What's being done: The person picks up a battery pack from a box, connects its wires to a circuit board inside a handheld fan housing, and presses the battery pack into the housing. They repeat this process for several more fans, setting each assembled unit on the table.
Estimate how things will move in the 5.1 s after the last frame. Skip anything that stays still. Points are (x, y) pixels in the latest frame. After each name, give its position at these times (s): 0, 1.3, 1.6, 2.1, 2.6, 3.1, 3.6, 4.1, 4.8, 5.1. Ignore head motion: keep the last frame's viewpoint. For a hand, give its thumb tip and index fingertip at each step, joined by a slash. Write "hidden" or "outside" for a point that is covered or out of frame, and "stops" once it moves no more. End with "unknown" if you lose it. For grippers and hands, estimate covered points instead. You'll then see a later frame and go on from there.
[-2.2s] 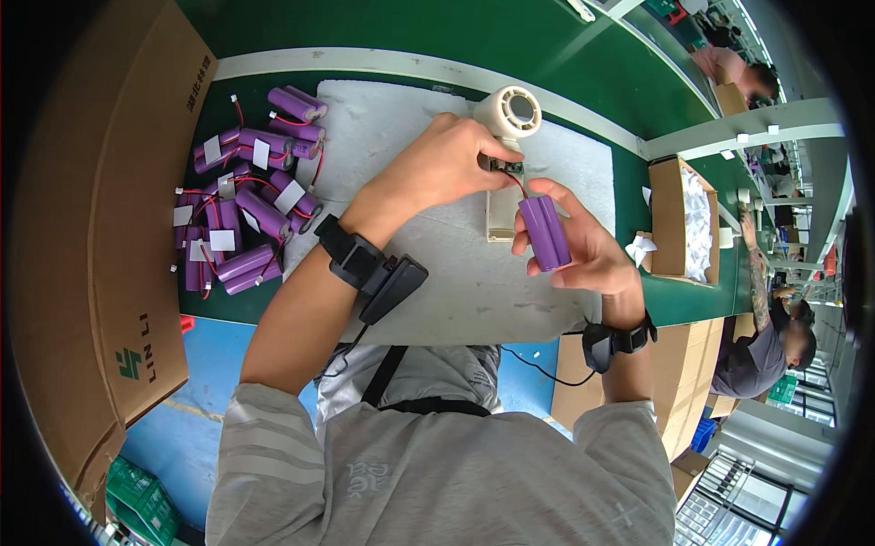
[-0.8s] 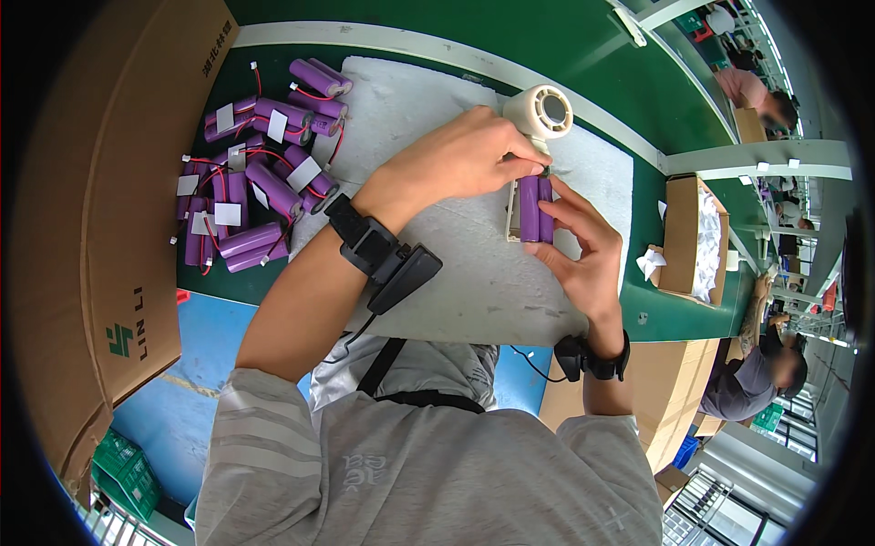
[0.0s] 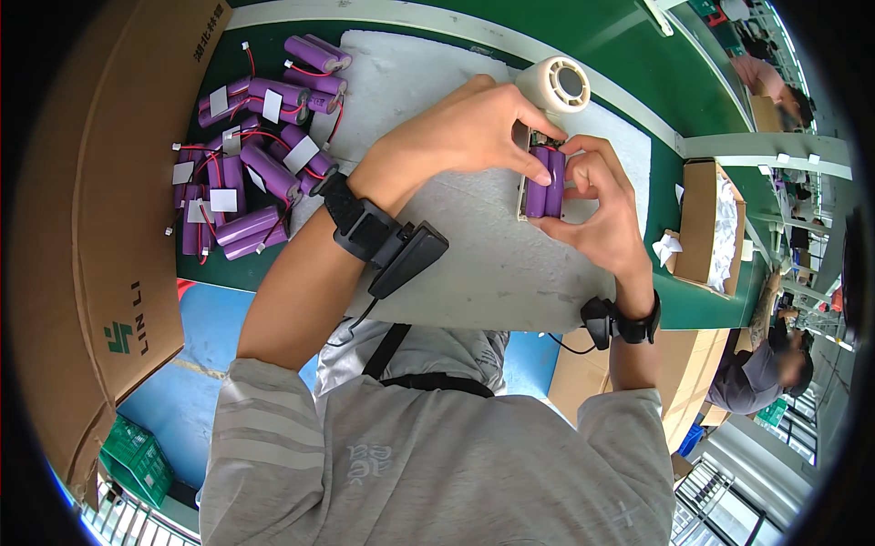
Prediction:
cream handheld fan housing: (547, 130) (563, 135) (577, 121) (696, 67) stops
purple battery pack: (545, 183) (552, 195) (565, 182) (700, 87) stops
cream handheld fan housing: hidden hidden hidden hidden (729, 241) (765, 291) (569, 205) (565, 185) (564, 161) (566, 162)
purple battery pack: (317, 53) (317, 53) (317, 53) (317, 53) (317, 53) (323, 45) (327, 40) (578, 115) (604, 149) (590, 176)
small green circuit board: hidden hidden hidden hidden hidden hidden (539, 197) (537, 176) (535, 143) (537, 153)
left hand: (541, 180)/(556, 139) (533, 180)/(554, 142) (534, 158)/(555, 113) (482, 93)/(487, 70) (457, 73)/(458, 67) (388, 71)/(389, 39) (335, 59)/(323, 25) (570, 53)/(557, 90) (545, 178)/(546, 144) (536, 173)/(548, 155)
right hand: (541, 215)/(577, 186) (527, 227)/(544, 159) (530, 208)/(548, 144) (776, 209)/(785, 207) (721, 249)/(737, 230) (779, 301)/(790, 291) (621, 132)/(581, 139) (592, 145)/(619, 105) (573, 150)/(593, 122) (557, 173)/(567, 154)

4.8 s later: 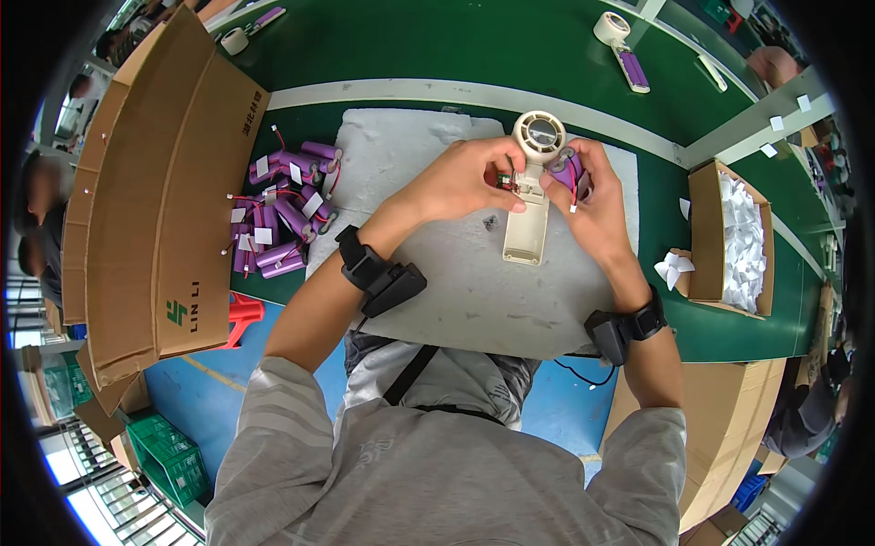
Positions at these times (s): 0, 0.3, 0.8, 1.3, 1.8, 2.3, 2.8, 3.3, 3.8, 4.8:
purple battery pack: (570, 172) (562, 201) (556, 206) (552, 215) (552, 216) (546, 223) (561, 207) (569, 197) (563, 215) (561, 216)
small green circuit board: (506, 180) (506, 188) (520, 191) (516, 198) (511, 202) (508, 200) (506, 197) (518, 215) (494, 182) (508, 181)
left hand: (520, 210)/(520, 180) (508, 206)/(517, 189) (509, 204)/(526, 186) (500, 207)/(522, 193) (496, 211)/(518, 198) (487, 202)/(507, 199) (504, 215)/(514, 204) (542, 237)/(534, 215) (515, 202)/(514, 198) (506, 200)/(519, 175)
right hand: (542, 180)/(560, 149) (534, 205)/(538, 185) (530, 209)/(536, 193) (531, 215)/(536, 202) (530, 215)/(528, 200) (529, 223)/(528, 211) (538, 205)/(538, 183) (549, 188)/(558, 163) (531, 208)/(528, 195) (527, 211)/(526, 201)

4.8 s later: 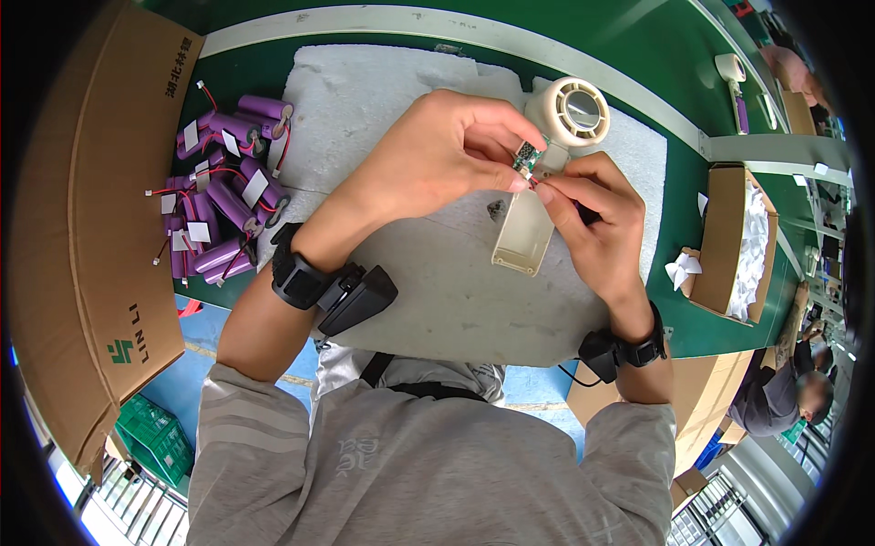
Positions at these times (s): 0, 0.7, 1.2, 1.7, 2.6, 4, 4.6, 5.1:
purple battery pack: (587, 212) (590, 207) (593, 205) (577, 211) (583, 223) (592, 212) (580, 217) (592, 236)
small green circuit board: (526, 160) (551, 169) (560, 170) (549, 170) (554, 173) (554, 181) (547, 193) (550, 181)
left hand: (521, 184)/(540, 151) (525, 181)/(546, 153) (522, 181)/(545, 158) (523, 188)/(546, 160) (525, 198)/(545, 163) (532, 203)/(545, 164) (539, 188)/(561, 174) (530, 191)/(564, 176)
right hand: (540, 195)/(542, 182) (548, 186)/(564, 148) (547, 187)/(565, 152) (545, 184)/(563, 156) (563, 182)/(572, 165) (559, 188)/(566, 167) (554, 191)/(565, 177) (538, 393)/(529, 373)

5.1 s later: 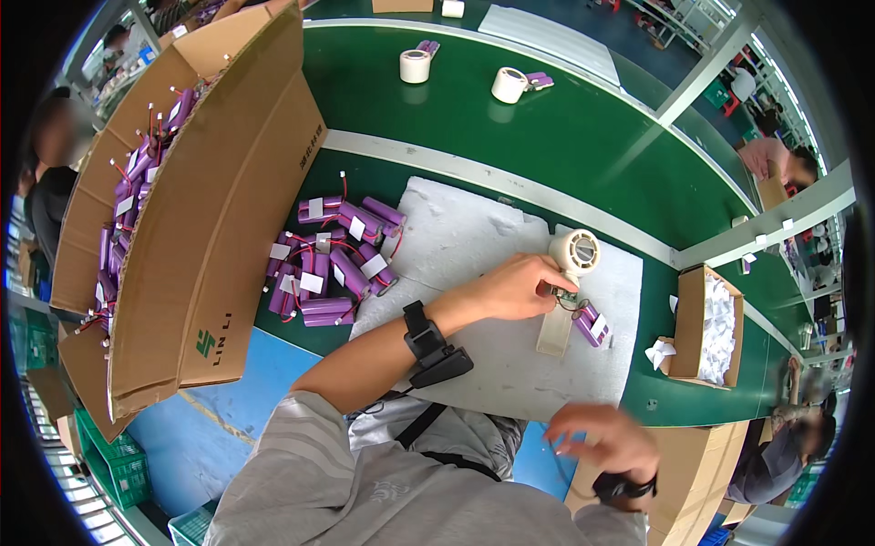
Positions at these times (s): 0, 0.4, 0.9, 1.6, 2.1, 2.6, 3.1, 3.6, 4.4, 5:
small green circuit board: (566, 295) (575, 298) (570, 295) (562, 291) (561, 278) (565, 282) (565, 282) (564, 282) (569, 283) (571, 287)
left hand: (553, 301)/(576, 291) (558, 296)/(576, 288) (555, 320)/(572, 310) (551, 298)/(572, 286) (548, 289)/(569, 276) (552, 290)/(574, 278) (553, 289)/(575, 277) (551, 290)/(571, 277) (556, 291)/(577, 277) (567, 300)/(581, 280)
right hand: (557, 439)/(550, 425) (480, 384)/(474, 371) (525, 463)/(518, 452) (523, 476)/(510, 448) (595, 335)/(600, 307) (599, 324)/(604, 322) (600, 326)/(605, 321) (596, 322)/(600, 315) (593, 321)/(594, 281) (596, 383)/(581, 306)

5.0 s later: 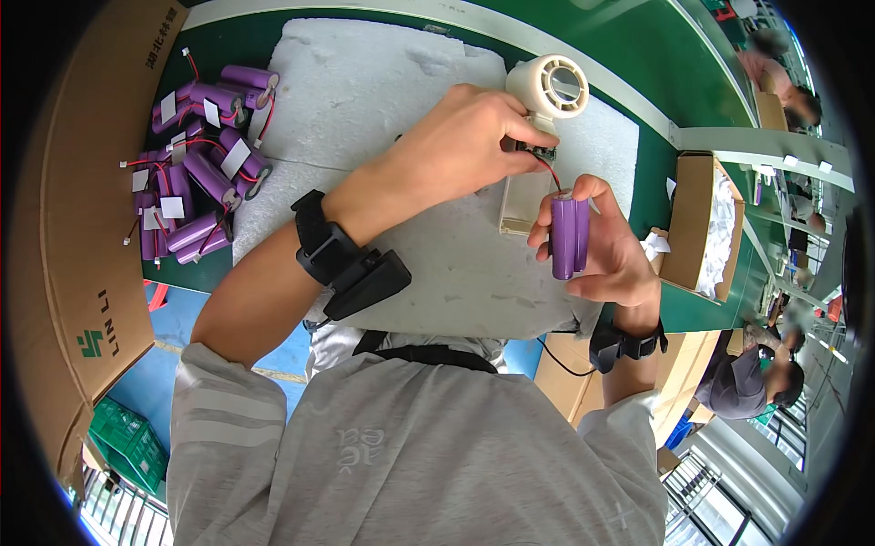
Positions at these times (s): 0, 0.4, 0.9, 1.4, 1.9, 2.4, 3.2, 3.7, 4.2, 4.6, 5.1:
cream handheld fan housing: (536, 145) (536, 143) (537, 141) (538, 141) (539, 139) (538, 140) (535, 140) (543, 69) outside stops
purple battery pack: (569, 236) (557, 231) (525, 215) (529, 204) (530, 199) (527, 196) (524, 194) (544, 109) outside stops
purple battery pack: (247, 76) (247, 76) (247, 76) (247, 76) (247, 76) (247, 76) (247, 76) (247, 76) (247, 76) (261, 82) outside
left hand: (530, 168)/(550, 140) (527, 162)/(548, 140) (531, 157)/(552, 141) (534, 153)/(554, 139) (528, 149)/(547, 144) (525, 187)/(553, 145) (519, 185)/(550, 140) (519, 128)/(534, 72) (388, 59)/(403, 20) (243, 113)/(280, 70) outside
right hand: (574, 292)/(552, 180) (549, 283)/(547, 184) (519, 255)/(525, 186) (522, 244)/(537, 192) (523, 239)/(538, 187) (518, 230)/(547, 160) (523, 236)/(540, 161) (546, 137)/(561, 80) (528, 91)/(525, 90) (523, 84)/(519, 82) (522, 92)/(521, 99)

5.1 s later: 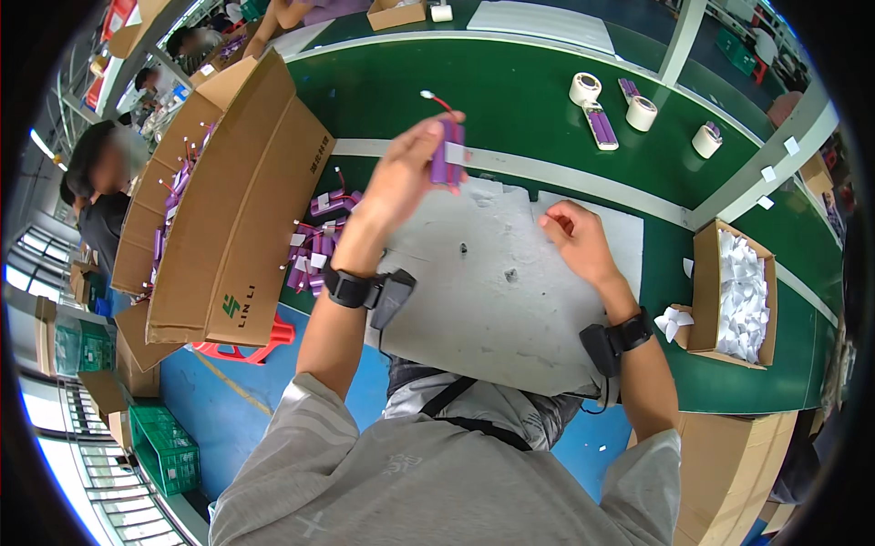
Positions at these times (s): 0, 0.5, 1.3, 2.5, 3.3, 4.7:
purple battery pack: (447, 152) (548, 215) (547, 216) (531, 202) (547, 200) (554, 203)
white paper scraps: (673, 322) (673, 322) (673, 322) (673, 322) (665, 324) (704, 306)
left hand: (444, 129)/(466, 128) (545, 200)/(558, 206) (544, 200)/(557, 213) (522, 174)/(542, 179) (550, 185)/(565, 196) (558, 188)/(570, 199)
right hand: (545, 214)/(547, 220) (548, 223)/(544, 241) (546, 234)/(540, 254) (753, 256)/(751, 269) (684, 309)/(689, 301) (708, 304)/(711, 302)

